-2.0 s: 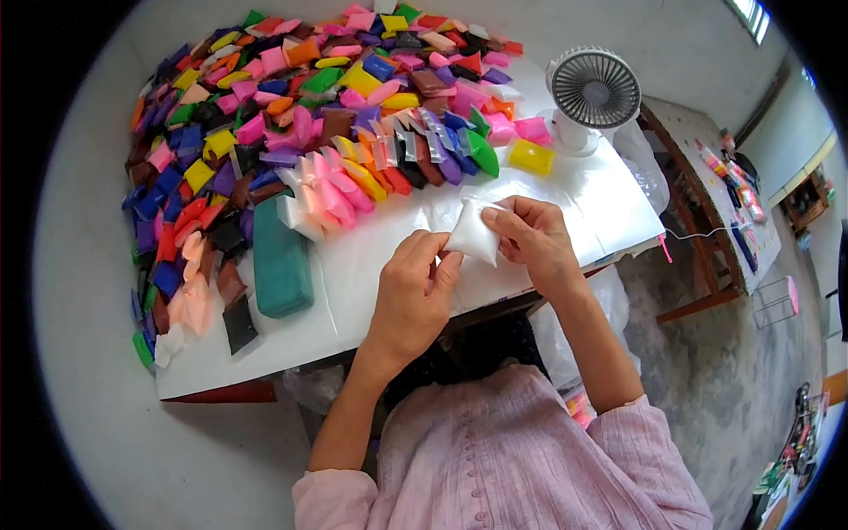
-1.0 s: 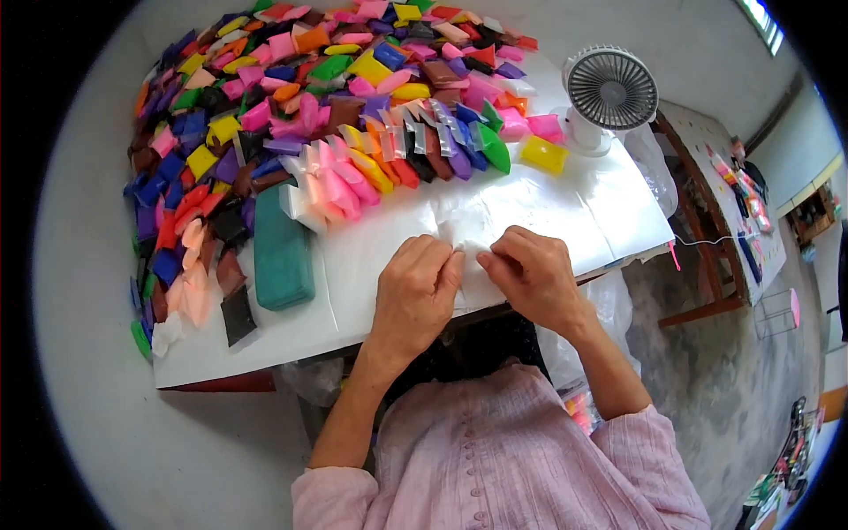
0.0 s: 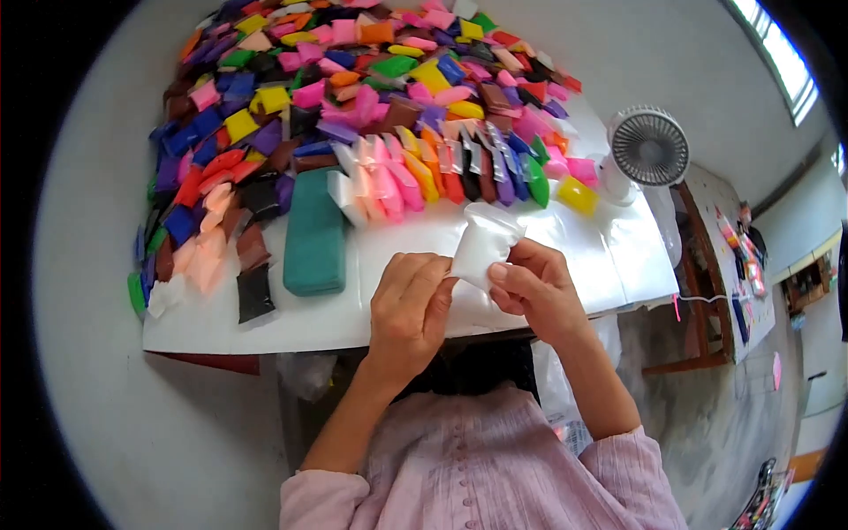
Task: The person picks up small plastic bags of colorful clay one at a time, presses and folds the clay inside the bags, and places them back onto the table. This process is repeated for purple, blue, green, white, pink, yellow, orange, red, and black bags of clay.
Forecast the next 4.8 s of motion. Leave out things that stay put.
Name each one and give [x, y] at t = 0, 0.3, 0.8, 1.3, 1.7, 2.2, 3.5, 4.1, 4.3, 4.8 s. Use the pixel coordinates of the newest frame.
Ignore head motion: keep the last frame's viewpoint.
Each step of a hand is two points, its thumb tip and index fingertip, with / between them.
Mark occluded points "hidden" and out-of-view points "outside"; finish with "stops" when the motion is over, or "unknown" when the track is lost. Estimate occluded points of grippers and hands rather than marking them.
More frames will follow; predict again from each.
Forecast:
white clay bag: [484, 248] [387, 255] [346, 235] stops
peach clay bag: [219, 200] [219, 200] [219, 200] [219, 200] [219, 200] [221, 197] [450, 262] [460, 280] [457, 282] [451, 272]
left hand: [449, 278]/[446, 260] [328, 299]/[329, 280] [319, 290]/[318, 274] [316, 294]/[315, 278] [349, 296]/[353, 279] [211, 205]/[204, 197] [440, 321]/[401, 242] [464, 304]/[456, 286] [463, 304]/[454, 286] [452, 294]/[443, 274]
right hand: [491, 262]/[483, 260] [390, 275]/[400, 245] [362, 268]/[369, 251] [377, 277]/[390, 261] [423, 285]/[438, 283] [425, 289]/[438, 290] [466, 275]/[456, 272] [475, 281]/[472, 272] [467, 278]/[468, 274] [471, 273]/[482, 287]

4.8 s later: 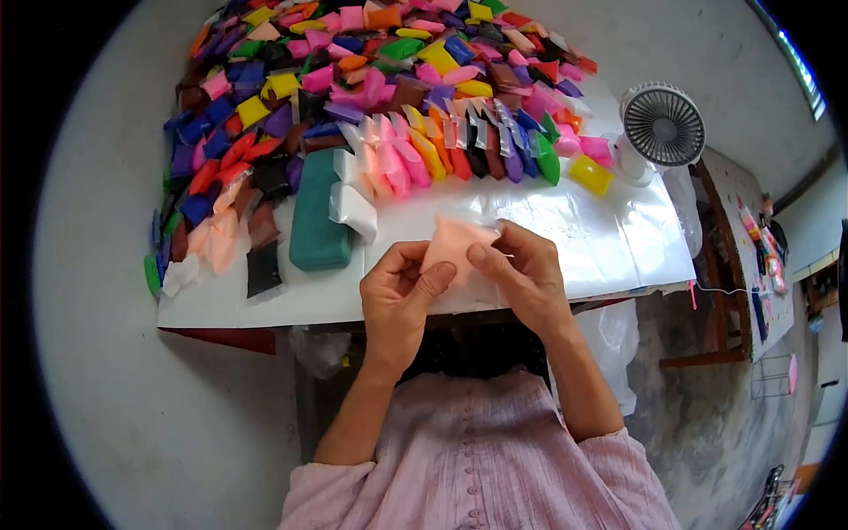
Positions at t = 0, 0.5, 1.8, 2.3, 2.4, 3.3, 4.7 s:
peach clay bag: [456, 248] [461, 241] [484, 236] [477, 234] [487, 236] [470, 241] [433, 219]
left hand: [449, 266]/[443, 247] [438, 254]/[439, 246] [475, 256]/[472, 254] [466, 247]/[469, 250] [469, 252]/[470, 252] [457, 257]/[450, 261] [386, 254]/[382, 234]
right hand: [470, 245]/[484, 261] [451, 267]/[463, 272] [484, 238]/[487, 238] [479, 233]/[479, 241] [492, 222]/[486, 231] [490, 265]/[506, 264] [439, 240]/[453, 247]

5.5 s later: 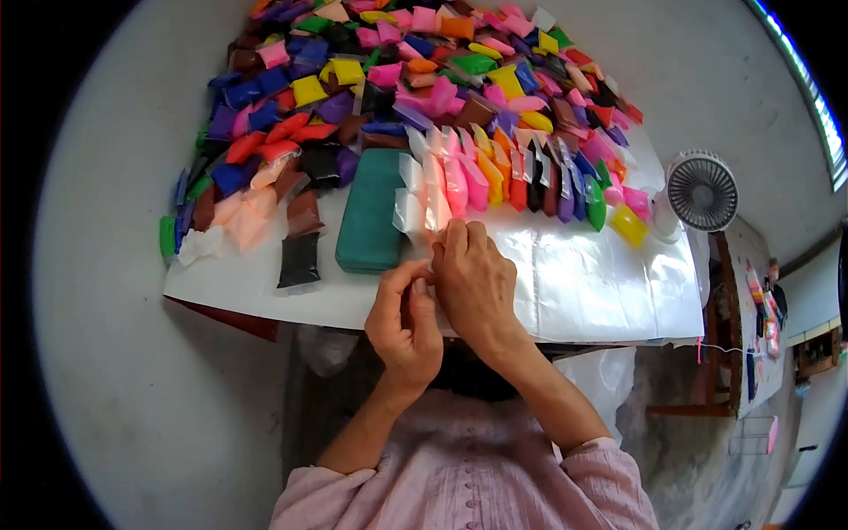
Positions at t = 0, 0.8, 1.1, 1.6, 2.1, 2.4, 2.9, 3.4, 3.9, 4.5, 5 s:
light pink clay bag: [273, 54] [273, 54] [273, 54] [273, 54] [272, 52] [261, 53] [540, 226] [583, 283] [570, 287] [559, 264] [560, 272]
left hand: [419, 284]/[422, 262] [382, 275]/[388, 256] [302, 180]/[313, 171] [249, 102]/[254, 89] [286, 67]/[285, 46] [281, 57]/[279, 42] [500, 276]/[533, 190] [563, 296]/[558, 287] [561, 300]/[557, 290] [543, 276]/[540, 272] [545, 277]/[543, 276]
right hand: [438, 245]/[451, 237] [458, 266]/[472, 239] [483, 293]/[494, 269] [484, 292]/[491, 275] [484, 291]/[492, 272] [486, 290]/[493, 272] [545, 281]/[534, 252] [577, 280]/[572, 284] [571, 275]/[574, 281] [563, 268]/[562, 285] [569, 269]/[555, 287]

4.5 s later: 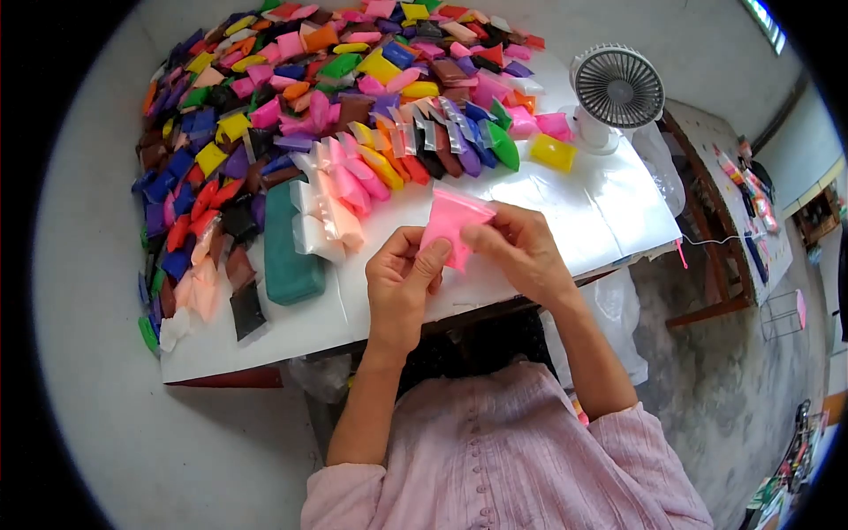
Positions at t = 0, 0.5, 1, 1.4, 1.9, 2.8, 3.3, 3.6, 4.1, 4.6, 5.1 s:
light pink clay bag: [453, 225] [456, 233] [452, 226] [451, 222] [455, 225] [466, 229] [464, 235] [446, 227] [388, 215] [354, 220] [356, 223]
left hand: [442, 243]/[442, 239] [443, 243]/[446, 242] [432, 235]/[440, 234] [427, 231]/[435, 231] [425, 234]/[439, 240] [454, 251]/[447, 253] [447, 258]/[446, 261] [426, 261]/[421, 250] [327, 243]/[324, 214] [328, 249]/[330, 221] [323, 256]/[324, 230]
right hand: [460, 227]/[474, 243] [465, 226]/[467, 248] [451, 242]/[459, 255] [440, 254]/[460, 270] [457, 223]/[465, 256] [485, 250]/[506, 249] [487, 256]/[505, 262] [485, 229]/[482, 252] [393, 237]/[412, 234] [381, 252]/[383, 246] [382, 259]/[383, 250]

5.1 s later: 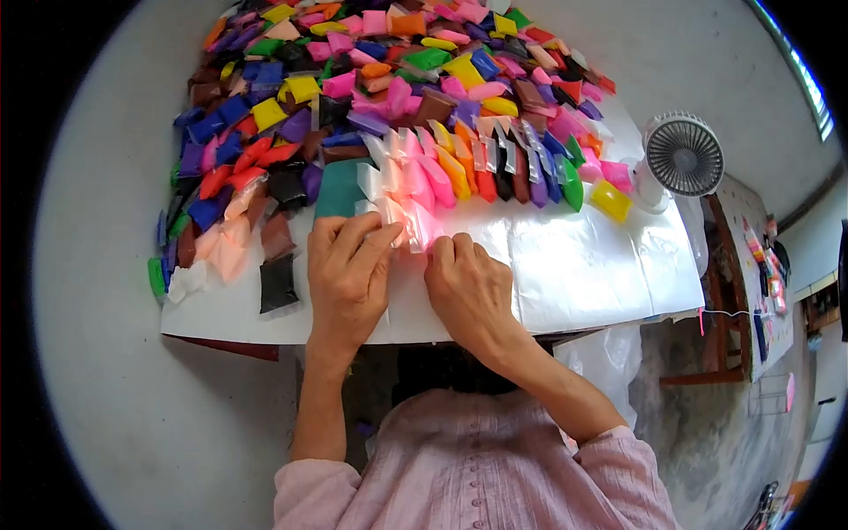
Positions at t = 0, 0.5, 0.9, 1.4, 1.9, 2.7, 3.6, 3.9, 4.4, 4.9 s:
hot pink clay bag: [339, 85] [339, 85] [339, 85] [339, 85] [343, 80] [567, 260] [548, 264] [553, 267] [546, 262] [542, 267]
left hand: [386, 251]/[397, 225] [373, 248]/[391, 220] [335, 247]/[350, 214] [274, 115]/[279, 108] [339, 85]/[324, 79] [553, 275]/[550, 256] [541, 274]/[543, 267] [541, 268]/[542, 271] [531, 254]/[534, 274] [524, 243]/[533, 264]
right hand: [439, 267]/[444, 259] [422, 254]/[441, 250] [446, 271]/[463, 257] [511, 276]/[520, 274] [512, 272]/[523, 274] [566, 265]/[566, 254] [556, 259]/[552, 271] [557, 259]/[554, 274] [549, 257]/[543, 285] [547, 283]/[559, 251]

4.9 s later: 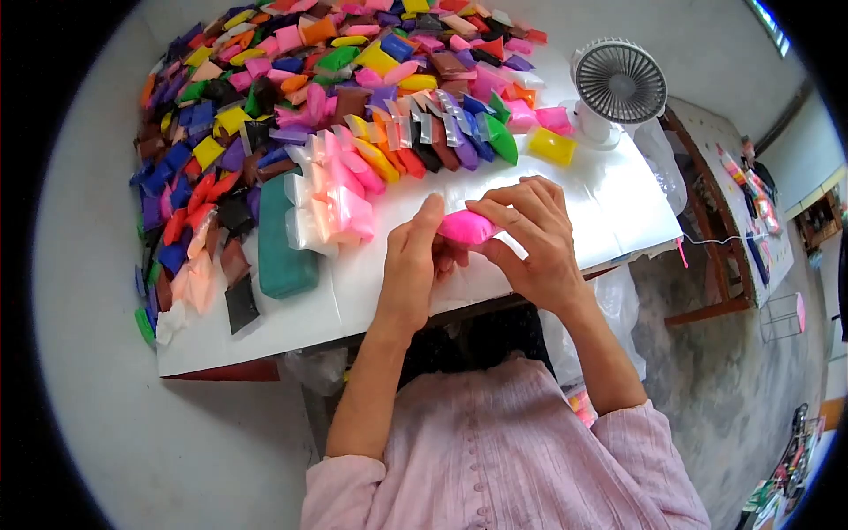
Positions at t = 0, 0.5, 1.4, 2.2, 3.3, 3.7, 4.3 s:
left hand: [441, 208]/[459, 228] [466, 230]/[468, 226] [469, 231]/[465, 229] [461, 232]/[455, 232] [463, 234]/[460, 228] [459, 230]/[460, 234] [451, 226]/[453, 239]
right hand: [479, 243]/[477, 207] [477, 239]/[489, 226] [481, 225]/[493, 231] [472, 234]/[485, 238] [471, 233]/[489, 243] [475, 237]/[491, 243] [472, 241]/[491, 247]

